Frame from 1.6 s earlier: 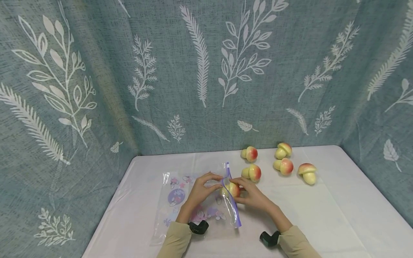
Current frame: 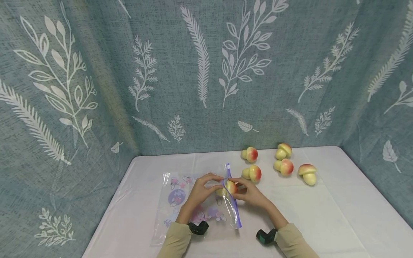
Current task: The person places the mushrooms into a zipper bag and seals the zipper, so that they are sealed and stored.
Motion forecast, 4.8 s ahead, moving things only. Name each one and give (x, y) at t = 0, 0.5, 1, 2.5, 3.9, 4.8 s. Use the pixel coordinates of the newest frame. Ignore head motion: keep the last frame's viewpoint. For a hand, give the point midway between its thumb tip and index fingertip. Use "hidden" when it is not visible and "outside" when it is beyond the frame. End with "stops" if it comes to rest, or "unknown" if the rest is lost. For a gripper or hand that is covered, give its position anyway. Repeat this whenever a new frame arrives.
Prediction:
red-capped yellow toy mushroom: (227, 188) (226, 189) (226, 188) (219, 194) stops
right hand: (222, 186) (221, 186) (222, 186) (229, 180) (238, 171) (241, 169)

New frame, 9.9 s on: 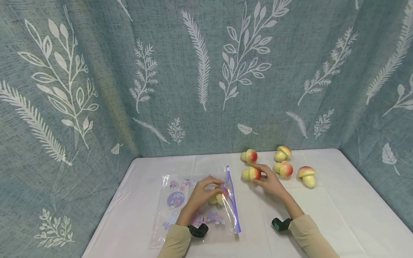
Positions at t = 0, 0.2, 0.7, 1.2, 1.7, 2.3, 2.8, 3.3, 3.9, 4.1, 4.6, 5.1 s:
red-capped yellow toy mushroom: (252, 174) (252, 174) (252, 175) (250, 178) (250, 180) (250, 182) (249, 183) (247, 185) (246, 187) (245, 188) (242, 189) (239, 191)
right hand: (242, 171) (242, 171) (243, 172) (242, 175) (242, 178) (243, 180) (241, 180) (239, 182) (238, 184) (237, 185) (234, 187) (232, 188)

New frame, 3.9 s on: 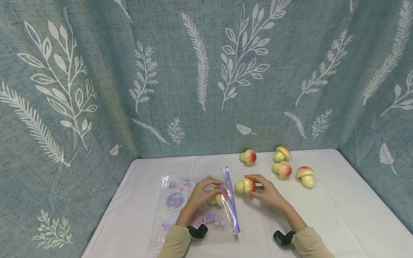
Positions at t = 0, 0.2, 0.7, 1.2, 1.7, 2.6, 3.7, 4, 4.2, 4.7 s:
red-capped yellow toy mushroom: (245, 186) (244, 187) (241, 188) (239, 190) (235, 191) (232, 191) (229, 190) (228, 190) stops
right hand: (237, 183) (236, 184) (233, 186) (231, 187) (228, 188) (225, 188) (223, 187) stops

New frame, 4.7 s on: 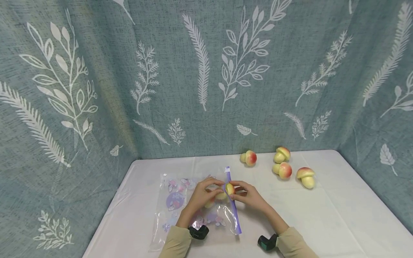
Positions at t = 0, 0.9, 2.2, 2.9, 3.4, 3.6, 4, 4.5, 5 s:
red-capped yellow toy mushroom: (226, 191) (225, 192) (222, 201) stops
right hand: (222, 187) (222, 188) (225, 187) (229, 180) (234, 174) (235, 172) (238, 167) (240, 161) (242, 158)

